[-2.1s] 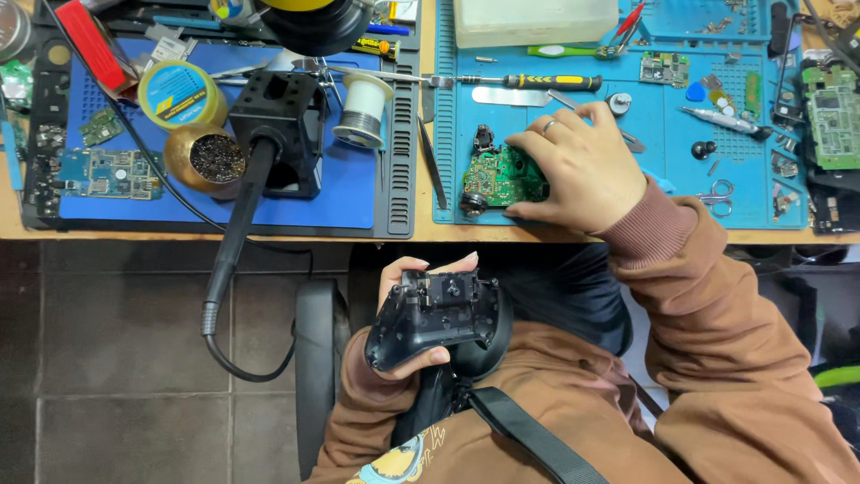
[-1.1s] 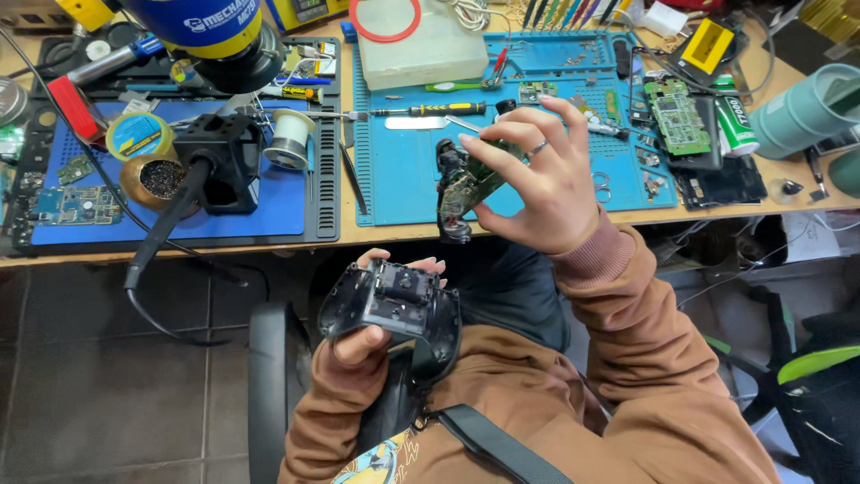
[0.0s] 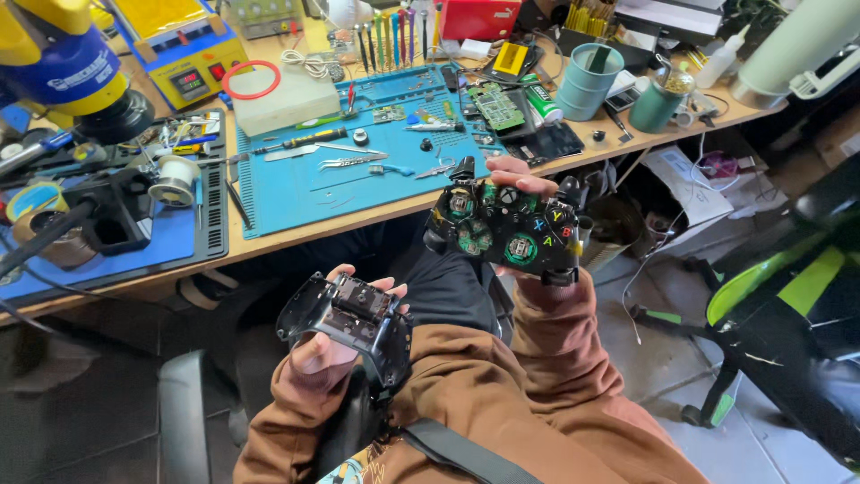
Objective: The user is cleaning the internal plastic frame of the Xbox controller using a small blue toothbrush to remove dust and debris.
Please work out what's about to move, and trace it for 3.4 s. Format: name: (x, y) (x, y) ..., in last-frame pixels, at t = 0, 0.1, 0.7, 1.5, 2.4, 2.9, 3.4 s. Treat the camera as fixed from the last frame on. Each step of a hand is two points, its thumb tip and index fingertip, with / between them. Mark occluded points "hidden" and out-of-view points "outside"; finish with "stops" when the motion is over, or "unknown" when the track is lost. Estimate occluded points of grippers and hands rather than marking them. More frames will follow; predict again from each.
black controller back shell: (349, 320) (345, 320) (337, 325) (337, 328) (317, 188) (299, 157) (258, 151)
controller inner frame with circuit board: (505, 229) (504, 230) (433, 260) (446, 272) (434, 214) (410, 148) (372, 148)
left hand: (324, 351)/(352, 276) (319, 352)/(345, 278) (326, 364)/(335, 275) (390, 351)/(344, 288) (324, 222)/(297, 156) (331, 180)/(296, 122) (316, 142)/(354, 168)
right hand: (488, 285)/(518, 196) (489, 286)/(519, 197) (452, 274)/(434, 260) (454, 322)/(459, 251) (426, 232)/(438, 193) (401, 197)/(415, 124) (372, 187)/(362, 124)

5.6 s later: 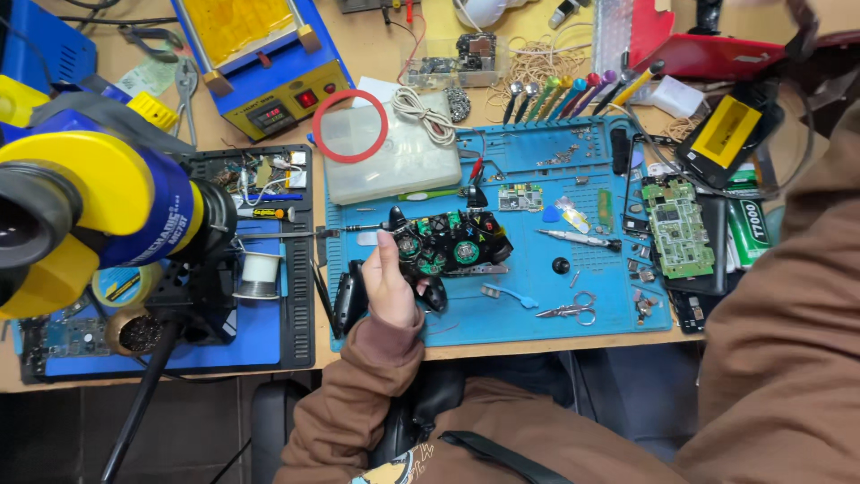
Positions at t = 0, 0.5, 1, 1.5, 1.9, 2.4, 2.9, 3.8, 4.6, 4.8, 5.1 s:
controller inner frame with circuit board: (446, 245) (439, 242) (435, 248) (431, 252) (444, 240) (445, 242) (444, 246) (454, 273) (444, 271) (436, 274) (437, 287)
black controller bumper piece: hidden hidden hidden hidden hidden outside (508, 144) (500, 193) (490, 221) (489, 222) (482, 233)
left hand: (384, 242)/(414, 272) (371, 242)/(405, 268) (369, 247)/(405, 272) (368, 253)/(400, 277) (380, 248)/(407, 278) (380, 247)/(407, 277) (379, 249)/(412, 274) (385, 270)/(409, 297) (373, 283)/(405, 301) (373, 303)/(405, 301) (383, 326)/(409, 310)
right hand: (792, 74)/(698, 86) (565, 238)/(533, 213) outside outside (694, 1)/outside outside (530, 146)/(509, 127) (504, 203)/(495, 187) (488, 239)/(491, 203) (493, 236)/(492, 219) (487, 242)/(484, 222)

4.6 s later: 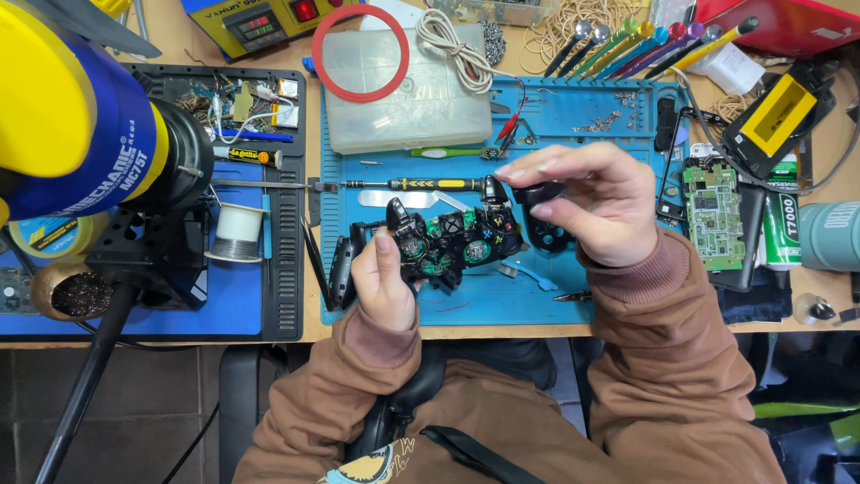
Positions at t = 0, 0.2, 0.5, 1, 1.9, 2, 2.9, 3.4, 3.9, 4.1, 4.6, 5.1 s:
controller inner frame with circuit board: (454, 239) (450, 244) (453, 260) (450, 258) (454, 258) (455, 259) (457, 251) (453, 249) (450, 258) (462, 283) (472, 323) (473, 283)
black controller bumper piece: (539, 194) (533, 194) (524, 206) (501, 226) (490, 229) (490, 229) (491, 217) (491, 217) (492, 229) (514, 230) (506, 249) (498, 267)
left hand: (374, 247)/(406, 269) (378, 272)/(410, 270) (392, 302)/(416, 281) (384, 283)/(415, 268) (391, 285)/(415, 287) (391, 284)/(416, 286) (380, 258)/(401, 286) (381, 262)/(403, 282) (397, 310)/(413, 288) (415, 371)/(433, 304) (454, 320)/(490, 287) (504, 351)/(487, 280)
right hand: (532, 214)/(545, 172) (536, 210)/(538, 190) (530, 217)/(528, 194) (507, 245)/(512, 235) (495, 239)/(499, 234) (493, 237)/(497, 234) (504, 215)/(488, 213) (496, 223)/(492, 212) (485, 264)/(488, 222) (511, 269)/(509, 267) (530, 324)/(498, 352) (523, 299)/(506, 304)

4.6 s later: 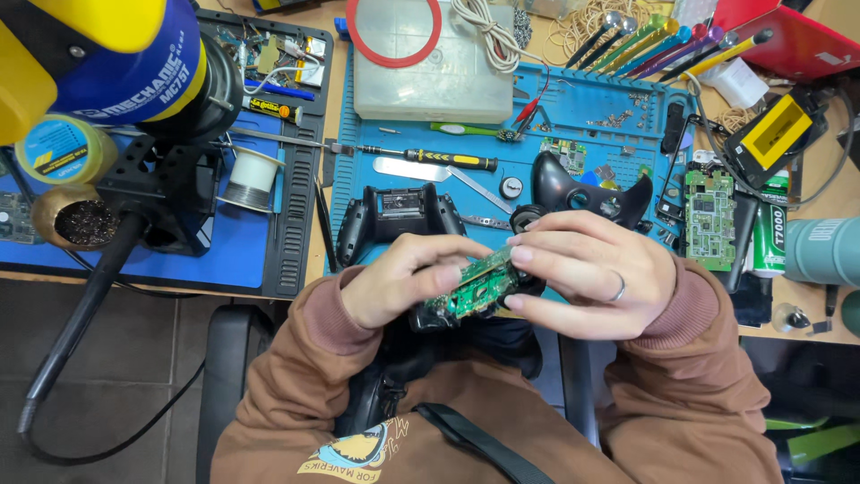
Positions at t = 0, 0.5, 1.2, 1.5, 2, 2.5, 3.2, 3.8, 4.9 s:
controller inner frame with circuit board: (478, 285) (480, 251) (483, 251) (481, 249) (477, 246) (476, 243) (475, 241) stops
black controller bumper piece: (518, 217) (508, 234) (530, 248) (528, 246) (521, 242) (521, 239) (516, 236) (516, 236) (508, 228)
left hand: (461, 282)/(494, 260) (504, 319)/(490, 255) (515, 305)/(445, 229) (514, 300)/(444, 226) (509, 290)/(435, 219) (505, 283)/(430, 215) (504, 273)/(430, 214) stops
right hand: (539, 284)/(506, 309) (530, 267)/(514, 270) (523, 283)/(547, 231) (519, 277)/(547, 228) (511, 274)/(541, 227) (509, 264)/(540, 223) (511, 254)/(533, 217) (509, 254)/(532, 218) (504, 252)/(523, 212)

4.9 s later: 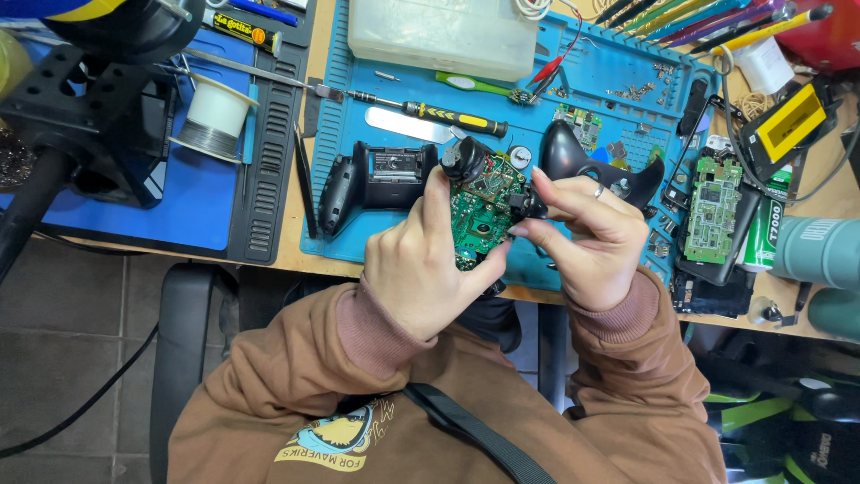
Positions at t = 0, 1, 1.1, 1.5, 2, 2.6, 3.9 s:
controller inner frame with circuit board: (484, 208) (493, 252) (496, 254) (494, 259) (490, 255) (498, 227) (470, 205)
left hand: (508, 248)/(439, 175) (477, 238)/(533, 290) (477, 239)/(523, 294) (477, 245)/(560, 307) (471, 247)/(559, 305) (479, 227)/(506, 293) (474, 202)/(506, 229)
right hand: (515, 228)/(542, 187) (545, 265)/(529, 192) (538, 262)/(523, 198) (527, 260)/(517, 220) (528, 269)/(541, 204) (588, 254)/(597, 143) (776, 1)/outside

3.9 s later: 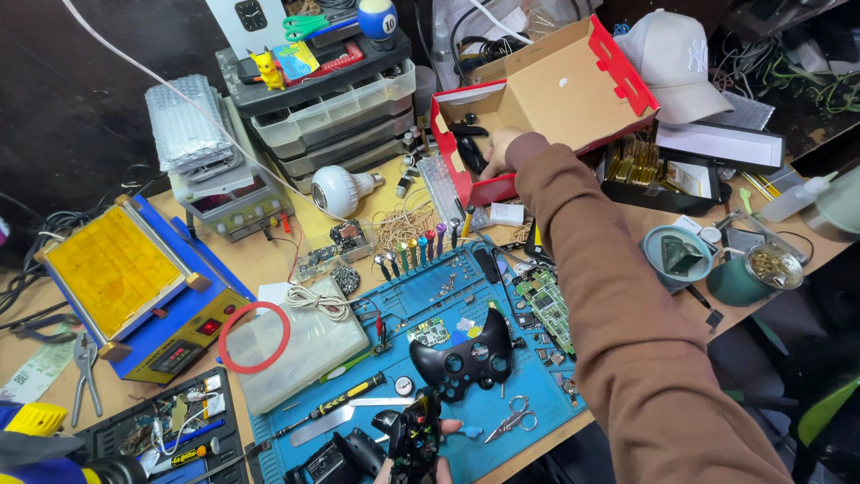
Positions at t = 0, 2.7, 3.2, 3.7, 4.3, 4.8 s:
controller inner frame with circuit board: (414, 437) (388, 457) (340, 468) (300, 459) (297, 465) (296, 465)
small black controller bumper piece: hidden hidden (393, 332) (342, 438) (341, 428) (341, 442)
left hand: (413, 434)/(457, 431) outside/(414, 408) outside/(341, 412) (325, 468)/(287, 421) (311, 478)/(285, 426) (312, 478)/(281, 427)

